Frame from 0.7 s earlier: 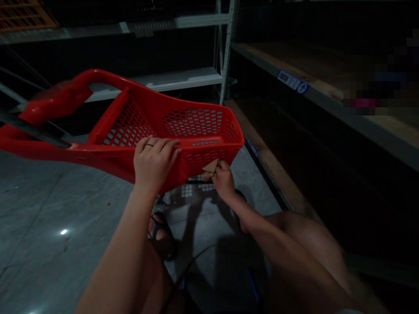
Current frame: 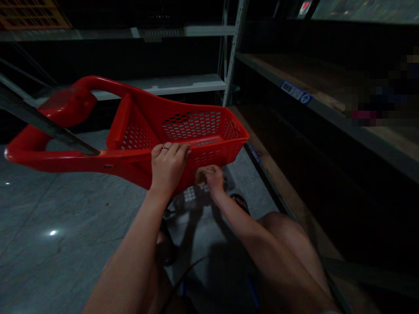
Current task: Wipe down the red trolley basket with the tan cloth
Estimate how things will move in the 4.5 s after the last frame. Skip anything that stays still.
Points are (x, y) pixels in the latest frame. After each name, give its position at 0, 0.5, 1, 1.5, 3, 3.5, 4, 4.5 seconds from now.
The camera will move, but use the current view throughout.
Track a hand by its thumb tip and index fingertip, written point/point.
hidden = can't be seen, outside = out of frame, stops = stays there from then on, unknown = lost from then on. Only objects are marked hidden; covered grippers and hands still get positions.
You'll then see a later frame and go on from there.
red shopping trolley: (177, 140) (173, 141) (170, 145) (158, 149) (163, 150) (162, 170) (177, 170) (174, 166)
tan cloth: (203, 176) (227, 170) (210, 157) (198, 162) (202, 153) (154, 161) (43, 177) (208, 164)
left hand: (189, 152)/(189, 147) (185, 155)/(188, 150) (183, 158)/(188, 153) (166, 162)/(174, 150) (156, 168)/(164, 158) (19, 189)/(40, 171) (53, 190)/(74, 172) (62, 187)/(78, 173)
right hand: (207, 173)/(205, 170) (230, 165)/(232, 165) (204, 170)/(198, 165) (203, 166)/(196, 159) (203, 165)/(188, 154) unknown

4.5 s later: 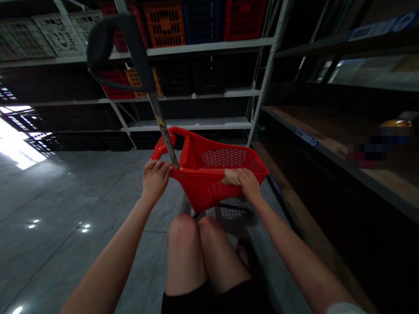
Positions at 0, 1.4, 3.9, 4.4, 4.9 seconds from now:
red shopping trolley: (213, 170) (213, 166) (225, 164) (221, 164) (219, 168)
tan cloth: (231, 177) (202, 205) (225, 187) (252, 175) (231, 194)
left hand: (170, 168)/(171, 165) (178, 164)/(172, 168) (194, 164)/(187, 170) (195, 169)/(189, 177) (191, 172)/(185, 180)
right hand: (239, 178)/(232, 172) (196, 208)/(193, 199) (220, 195)/(223, 188) (246, 180)/(249, 175) unknown

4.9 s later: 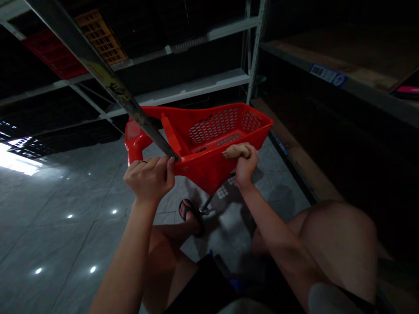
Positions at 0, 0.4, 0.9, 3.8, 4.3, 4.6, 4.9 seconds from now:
red shopping trolley: (209, 146) (206, 148) (201, 151) (200, 168) (194, 156) (177, 167) (173, 163)
tan cloth: (232, 169) (214, 190) (201, 178) (197, 159) (216, 163) (229, 165) (237, 152)
left hand: (171, 160)/(168, 169) (168, 161)/(166, 169) (168, 161)/(166, 169) (165, 166)/(169, 180) (169, 158)/(177, 174) (205, 163)/(209, 174) (214, 158)/(215, 166)

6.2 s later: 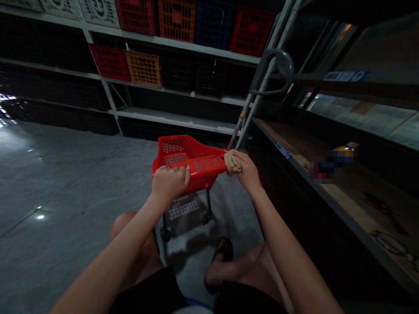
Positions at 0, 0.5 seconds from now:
tan cloth: (232, 162) (225, 168)
left hand: (188, 169)/(181, 175) (199, 171)/(194, 178)
right hand: (236, 166)/(229, 156) (225, 179)/(219, 161)

